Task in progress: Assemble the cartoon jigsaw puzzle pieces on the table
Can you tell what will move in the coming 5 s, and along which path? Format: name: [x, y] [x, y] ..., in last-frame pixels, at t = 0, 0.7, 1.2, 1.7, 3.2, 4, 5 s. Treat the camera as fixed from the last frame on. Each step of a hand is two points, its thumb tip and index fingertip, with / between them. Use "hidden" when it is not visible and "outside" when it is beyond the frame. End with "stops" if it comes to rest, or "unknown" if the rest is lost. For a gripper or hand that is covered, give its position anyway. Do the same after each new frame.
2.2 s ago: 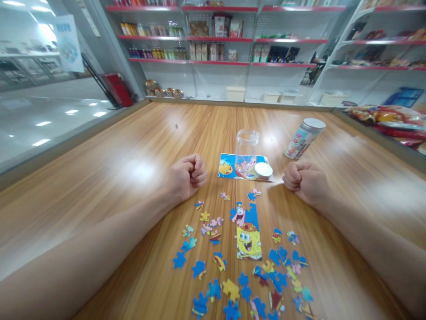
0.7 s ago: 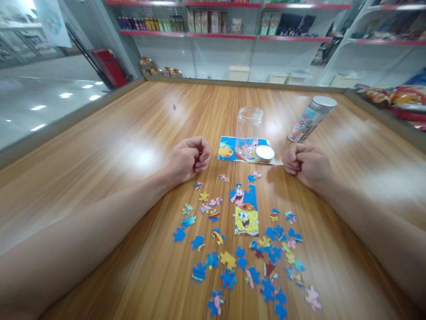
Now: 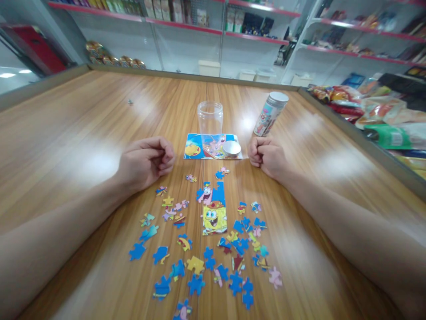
plain pink puzzle piece: [275, 277] [275, 277] [275, 277] [275, 277] [231, 170] [222, 176] [222, 174]
left hand: [167, 159]/[168, 156] [164, 164]/[168, 157] [163, 165]/[170, 158] [163, 166]/[169, 160] [171, 164]/[175, 162] [194, 204]/[212, 202] [197, 204]/[217, 201]
right hand: [257, 157]/[257, 154] [245, 171]/[240, 172] unknown

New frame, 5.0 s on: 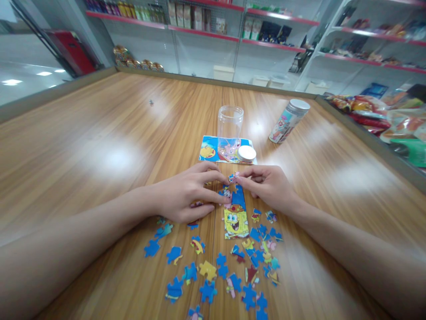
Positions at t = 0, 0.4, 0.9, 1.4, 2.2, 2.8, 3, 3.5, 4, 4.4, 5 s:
plain pink puzzle piece: [236, 179] [235, 178] [227, 177] [228, 180] [232, 185] [223, 209] [221, 214] [220, 215] [220, 210] [221, 207] [223, 207]
left hand: [210, 207]/[230, 206] [211, 208]/[229, 206] [209, 197]/[225, 197] [206, 198]/[225, 204] [224, 191]/[229, 185] [220, 209]/[227, 209] [219, 212]/[223, 211] [221, 219]/[220, 213] [221, 216]/[219, 206] [222, 217]/[222, 203] [201, 202]/[227, 203]
right hand: [237, 180]/[236, 181] [238, 182]/[237, 180] [235, 184]/[226, 176] [236, 179]/[233, 180] [233, 184]/[232, 189] [237, 193]/[237, 198] [236, 194]/[237, 198] [237, 196]/[237, 200] [237, 198]/[237, 201] [237, 199]/[235, 201] [239, 198]/[233, 195]

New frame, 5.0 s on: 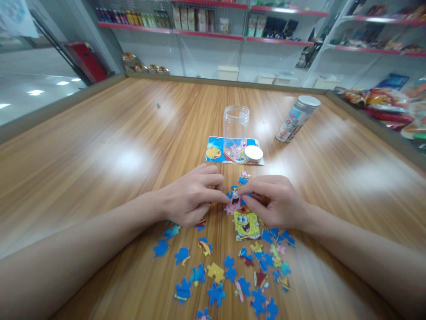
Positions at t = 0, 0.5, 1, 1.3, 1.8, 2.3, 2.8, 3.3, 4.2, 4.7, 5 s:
pink puzzle piece with blue marks: hidden [206, 208] [206, 208] [214, 212] [220, 209] [220, 207] stops
left hand: [208, 203]/[234, 204] [202, 177]/[210, 181] [210, 211]/[213, 206] [210, 220]/[212, 207] [215, 224]/[221, 207] [221, 221]/[217, 206] [226, 222]/[223, 201] [225, 223]/[220, 205] [224, 220]/[219, 201] [227, 220]/[221, 201] [228, 222]/[222, 203]
right hand: [246, 200]/[239, 196] [248, 201]/[240, 198] [247, 199]/[241, 196] [246, 211]/[234, 208] [244, 216]/[232, 214] [243, 215]/[232, 215] [244, 215]/[232, 214] [243, 215]/[233, 215] [242, 216]/[230, 212] stops

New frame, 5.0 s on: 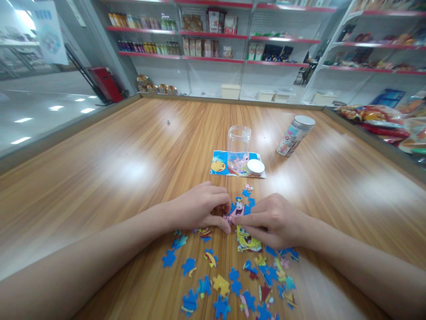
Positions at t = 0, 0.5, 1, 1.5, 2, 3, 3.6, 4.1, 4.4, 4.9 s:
left hand: [232, 234]/[226, 215] [233, 234]/[227, 219] [231, 232]/[222, 226] [230, 228]/[219, 227] [229, 227]/[216, 227] [225, 224]/[212, 224] [217, 221]/[226, 225] [214, 186]/[220, 186] [220, 196]/[219, 196] [220, 196]/[216, 196]
right hand: [247, 227]/[233, 224] [247, 227]/[234, 224] [247, 226]/[235, 224] [247, 227]/[235, 225] [247, 227]/[237, 226] [247, 227]/[235, 225] [255, 217]/[246, 214] [253, 214]/[247, 212] stops

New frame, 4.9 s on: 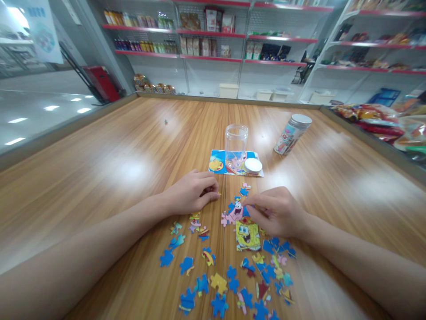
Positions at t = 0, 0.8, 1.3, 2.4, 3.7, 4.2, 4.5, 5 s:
pink and yellow puzzle piece: [218, 195] [216, 196] [221, 198] [219, 203] [227, 229] [228, 230] [228, 231] [224, 231]
left hand: [218, 195]/[213, 195] [210, 170]/[204, 178] [220, 197]/[216, 197] [220, 207]/[219, 205] [228, 239]/[231, 230] [227, 241]/[232, 229] [226, 241]/[231, 231] [221, 236]/[230, 229]
right hand: [251, 209]/[244, 208] [252, 209]/[246, 208] [253, 207]/[246, 205] [251, 209]/[245, 207] [247, 222]/[241, 220] stops

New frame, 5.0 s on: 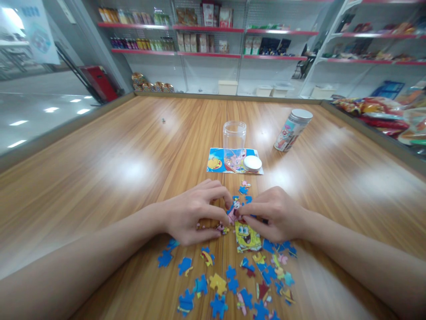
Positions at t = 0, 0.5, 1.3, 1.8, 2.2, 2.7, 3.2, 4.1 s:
pink and yellow puzzle piece: [223, 230] [224, 229] [215, 238] stops
pink puzzle piece with pale stripe: [192, 226] [192, 226] [192, 226] [192, 226] [193, 228] [198, 221] [223, 222] [218, 220]
left hand: [220, 235]/[229, 229] [222, 237]/[229, 230] [219, 227]/[220, 224] [187, 235]/[200, 223] [196, 231]/[195, 220] [199, 222]/[194, 217] [222, 220]/[222, 223] [217, 228]/[213, 218]

